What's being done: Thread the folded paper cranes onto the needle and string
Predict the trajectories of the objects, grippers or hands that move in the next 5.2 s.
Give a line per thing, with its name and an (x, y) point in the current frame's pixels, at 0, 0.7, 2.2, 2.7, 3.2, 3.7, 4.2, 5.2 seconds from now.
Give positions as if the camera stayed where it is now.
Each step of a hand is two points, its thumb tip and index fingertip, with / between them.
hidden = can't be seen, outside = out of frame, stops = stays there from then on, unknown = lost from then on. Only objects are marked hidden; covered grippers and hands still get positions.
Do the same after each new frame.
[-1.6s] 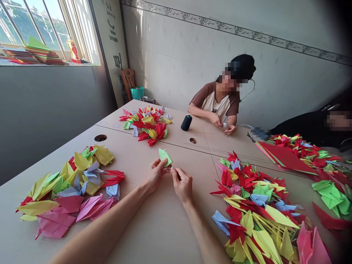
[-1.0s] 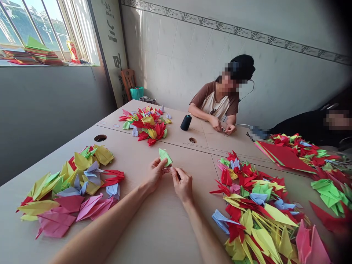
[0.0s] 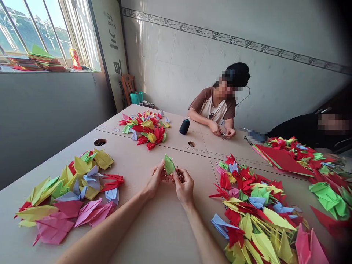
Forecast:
light green paper crane: (169, 165) (177, 173) (170, 163) (172, 163) (173, 164) (166, 160) (172, 171) (174, 166)
small thread snips: (179, 174) (183, 172) (177, 176) (178, 175) (179, 175) (176, 176) (186, 170) (184, 170)
left hand: (165, 162)/(172, 171) (175, 172)/(170, 171) (168, 169)/(172, 160) (168, 169)/(174, 162) (168, 170)/(175, 162) (164, 166)/(168, 158) (167, 172)/(175, 173) (170, 168)/(168, 167)
right hand: (174, 172)/(173, 171) (176, 172)/(176, 168) (173, 173)/(172, 169) (175, 172)/(174, 174) (175, 172)/(174, 175) (172, 174)/(173, 173) (183, 167)/(181, 168) (179, 168)/(179, 172)

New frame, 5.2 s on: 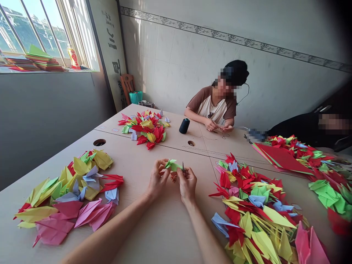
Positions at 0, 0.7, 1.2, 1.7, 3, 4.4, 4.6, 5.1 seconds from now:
light green paper crane: (174, 166) (168, 164) (165, 165) (168, 167) (164, 162) (149, 125) stops
small thread snips: (184, 169) (176, 176) (174, 176) (175, 176) (179, 173) (186, 169) stops
left hand: (170, 168)/(167, 167) (168, 166)/(165, 162) (166, 167)/(167, 162) (167, 171)/(169, 164) (163, 163)/(164, 162) (153, 123)/(153, 127) (154, 131)/(152, 132) (121, 187)/(123, 177)
right hand: (179, 168)/(179, 171) (172, 174)/(173, 168) (170, 174)/(168, 171) (171, 172)/(170, 176) (174, 174)/(175, 168) (182, 168)/(181, 169) stops

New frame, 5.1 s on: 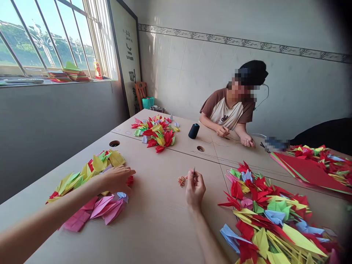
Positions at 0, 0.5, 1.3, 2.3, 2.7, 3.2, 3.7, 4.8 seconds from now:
yellow paper crane: (117, 158) (117, 158) (117, 158) (117, 158) (117, 158) (126, 158) (128, 156) (182, 177)
pink paper crane: (108, 208) (108, 208) (118, 175) (128, 182) stops
red paper crane: (129, 180) (135, 174) (143, 168) (144, 165) stops
left hand: (132, 185)/(134, 176) (135, 184)/(142, 179) (144, 170)/(150, 165) unknown

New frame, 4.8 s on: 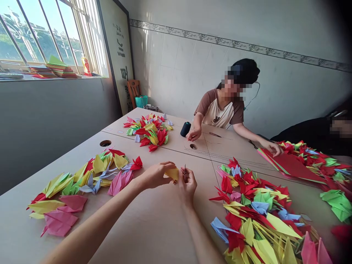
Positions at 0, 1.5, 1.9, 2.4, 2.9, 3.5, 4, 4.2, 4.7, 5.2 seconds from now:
yellow paper crane: (172, 174) (172, 167) (171, 168) (169, 168) (169, 169) (167, 170) (169, 166) (168, 167) (172, 167) (172, 166)
left hand: (171, 179)/(178, 170) (173, 167)/(177, 170) (174, 167)/(174, 177) (174, 167)/(174, 174) (174, 167)/(173, 173) (170, 162)/(168, 172) (174, 167)/(170, 174) (169, 163)/(169, 174) (175, 171)/(177, 168) (174, 170)/(176, 166)
right hand: (181, 170)/(181, 169) (178, 171)/(176, 169) (178, 171)/(176, 170) (178, 170)/(176, 170) (176, 171)/(174, 175) (175, 172)/(173, 176) (177, 170)/(176, 173) (177, 170)/(176, 172) stops

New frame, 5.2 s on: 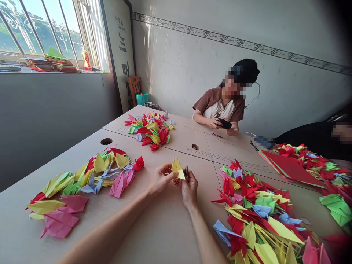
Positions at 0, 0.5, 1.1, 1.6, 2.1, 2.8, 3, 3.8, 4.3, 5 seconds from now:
yellow paper crane: (178, 169) (176, 166) (178, 168) (174, 166) (174, 165) (174, 167) (173, 162) (176, 165) (173, 163) (170, 162)
small thread snips: (186, 173) (186, 172) (186, 173) (184, 172) (181, 176) (183, 176) (188, 172) (184, 176) (182, 175) (177, 176)
left hand: (178, 172)/(179, 167) (175, 168)/(170, 163) (177, 171)/(177, 169) (174, 167)/(176, 167) (175, 169)/(178, 167) (174, 168)/(176, 167) (170, 167)/(174, 165) (176, 167)/(177, 167) (173, 164)/(172, 167) (170, 162)/(166, 157)

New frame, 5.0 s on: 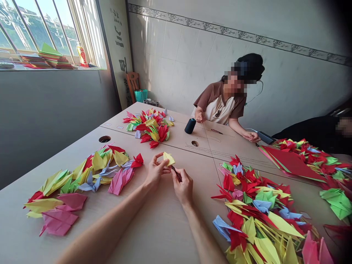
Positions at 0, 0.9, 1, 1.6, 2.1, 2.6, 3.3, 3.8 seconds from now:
yellow paper crane: (169, 159) (170, 159) (169, 158) (175, 162) (170, 163) (166, 160) stops
left hand: (169, 159)/(165, 154) (170, 159)/(165, 152) (170, 159)/(165, 152) (174, 163)/(179, 164) (172, 164)/(175, 162) (169, 160)/(170, 160) stops

